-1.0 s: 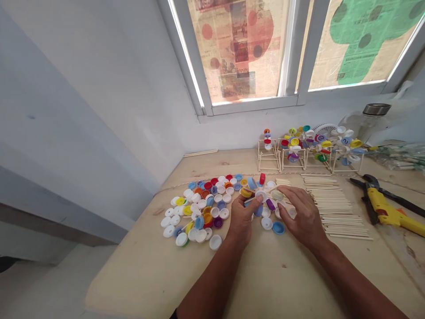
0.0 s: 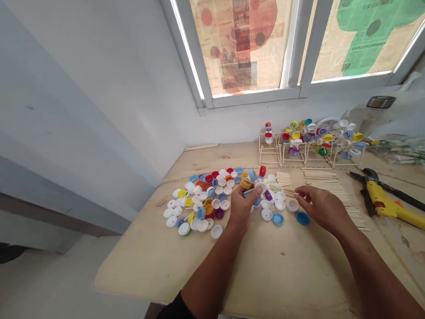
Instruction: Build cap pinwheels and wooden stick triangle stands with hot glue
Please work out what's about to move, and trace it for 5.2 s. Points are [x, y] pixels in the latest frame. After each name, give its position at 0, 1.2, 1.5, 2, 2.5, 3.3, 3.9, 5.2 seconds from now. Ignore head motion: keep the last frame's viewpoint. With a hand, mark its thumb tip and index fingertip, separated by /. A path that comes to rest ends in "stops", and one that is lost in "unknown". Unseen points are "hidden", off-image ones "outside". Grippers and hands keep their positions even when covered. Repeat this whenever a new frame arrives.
multicolored bottle cap pinwheel: [260, 186] [260, 187] [261, 187] [263, 187] [264, 189] [277, 200] [277, 197] [268, 190]
teal blue bottle cap: [303, 218] [295, 203] [285, 198] stops
left hand: [263, 189]/[258, 183] [268, 192]/[261, 185] [268, 192]/[262, 187] [269, 192]/[263, 186] [271, 193]/[264, 189] [283, 207]/[278, 196] [281, 205]/[275, 199] [272, 195]/[263, 195]
right hand: [298, 197]/[296, 196] [294, 207]/[291, 198] [285, 201]/[282, 194] [287, 202]/[282, 195] [294, 194]/[290, 187] [283, 208]/[277, 199] [282, 203]/[278, 198] [310, 186]/[306, 183]

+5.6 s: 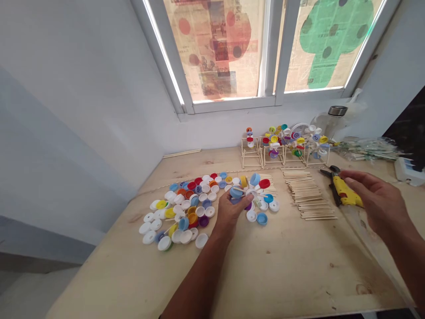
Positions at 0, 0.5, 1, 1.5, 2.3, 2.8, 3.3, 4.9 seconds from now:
multicolored bottle cap pinwheel: [250, 191] [252, 191] [248, 191] [245, 188] [242, 185] [242, 185] [242, 185] [239, 184]
yellow hot glue gun: [346, 192] [344, 192] [350, 182] [301, 173] [286, 190] stops
left hand: [255, 195]/[247, 195] [257, 196]/[247, 196] [252, 193]/[244, 191] [249, 191]/[241, 192] [246, 191]/[234, 195] [246, 191]/[237, 189] [245, 192]/[237, 188] [242, 188]/[233, 187]
right hand: [344, 180]/[339, 175] [357, 204]/[351, 192] [346, 187]/[344, 181] [292, 179]/[288, 181] [276, 197]/[276, 205] stops

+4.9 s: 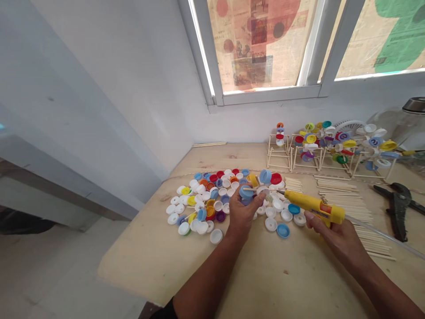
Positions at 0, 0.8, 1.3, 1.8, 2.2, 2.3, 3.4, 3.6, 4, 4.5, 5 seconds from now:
teal blue bottle cap: [294, 208] [294, 208] [294, 208] [294, 208] [294, 208] [294, 208] [296, 200] [300, 194] [292, 195] [292, 205] [294, 200]
yellow hot glue gun: [320, 209] [335, 203] [420, 212] [420, 226] [414, 227] [411, 231] stops
left hand: [265, 194]/[254, 191] [260, 192]/[254, 190] [263, 192]/[254, 188] [263, 192]/[256, 189] [262, 192]/[255, 187] [262, 192]/[255, 187] [263, 193]/[256, 191] [264, 195]/[259, 195] [264, 197]/[260, 193] [266, 197]/[261, 194] [267, 198]/[262, 196]
right hand: [305, 214]/[305, 219] [316, 204]/[313, 211] [396, 217]/[397, 219] outside/[415, 228] outside/[419, 209] [420, 224]/[411, 201] [299, 206]/[299, 205] [303, 198]/[301, 195] [294, 195]/[291, 197] [301, 203]/[298, 211] [299, 202]/[299, 206]

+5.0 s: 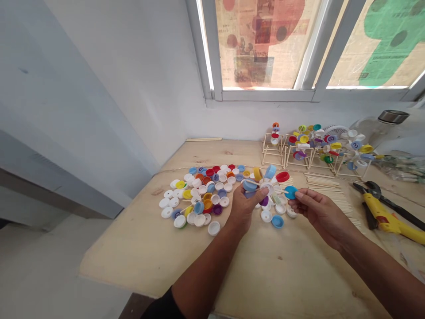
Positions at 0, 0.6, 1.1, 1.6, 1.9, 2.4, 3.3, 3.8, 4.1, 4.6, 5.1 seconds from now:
right hand: [296, 193]/[294, 198] [293, 196]/[290, 194] [293, 201]/[289, 197] [292, 200]/[286, 196] [291, 203]/[286, 196] [288, 202]/[283, 196] [286, 199]/[282, 196] [287, 199]/[282, 196] [286, 199]/[281, 196] [295, 194]/[290, 189] [287, 193]/[282, 189]

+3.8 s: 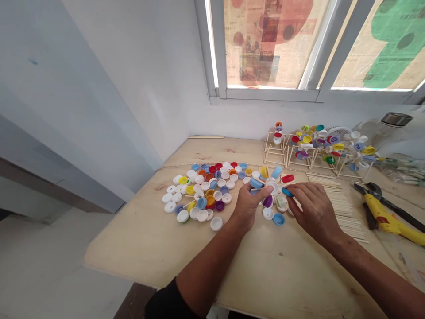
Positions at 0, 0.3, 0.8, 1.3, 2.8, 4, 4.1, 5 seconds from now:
teal blue bottle cap: [287, 192] [287, 192] [288, 191] [286, 192] [293, 198] [287, 192] [284, 191] [285, 183]
left hand: [272, 188]/[268, 186] [272, 187]/[268, 186] [272, 189]/[267, 188] [275, 191]/[268, 188] [281, 197]/[271, 198] [263, 189]/[270, 187] [263, 190]/[271, 186] [264, 184]/[264, 181]
right hand: [290, 197]/[285, 193] [288, 197]/[284, 194] [298, 192]/[293, 187] [290, 191]/[284, 187] [300, 198]/[294, 182] [260, 252]/[265, 268] [259, 249]/[264, 267] [315, 223]/[313, 230]

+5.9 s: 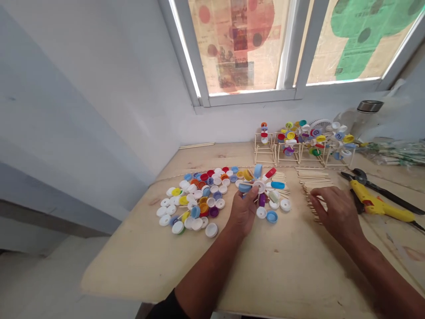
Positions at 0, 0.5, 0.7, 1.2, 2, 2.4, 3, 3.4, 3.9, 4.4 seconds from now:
multicolored bottle cap pinwheel: [261, 186] [257, 184] [257, 185] [258, 185] [269, 192] [270, 193] [273, 196] [263, 190] [272, 194] [271, 193]
thin wooden stick: hidden [295, 202] [291, 205] [275, 197] [278, 203] [279, 201] [279, 202] [274, 200] [278, 202] [277, 202]
left hand: [258, 187]/[257, 185] [256, 186]/[253, 186] [255, 186]/[252, 185] [259, 188]/[254, 187] [270, 197]/[260, 190] [271, 199]/[262, 192] [273, 202]/[265, 195] [265, 196]/[257, 190] [272, 202]/[265, 193] [272, 200]/[264, 193]
right hand: [311, 197]/[311, 199] [293, 205]/[293, 203] [293, 210]/[291, 210] [278, 201]/[273, 192] [277, 203]/[276, 205] [277, 202]/[276, 205] [280, 197]/[277, 205] [278, 198]/[272, 202] [277, 199]/[274, 215] [278, 199]/[275, 215]

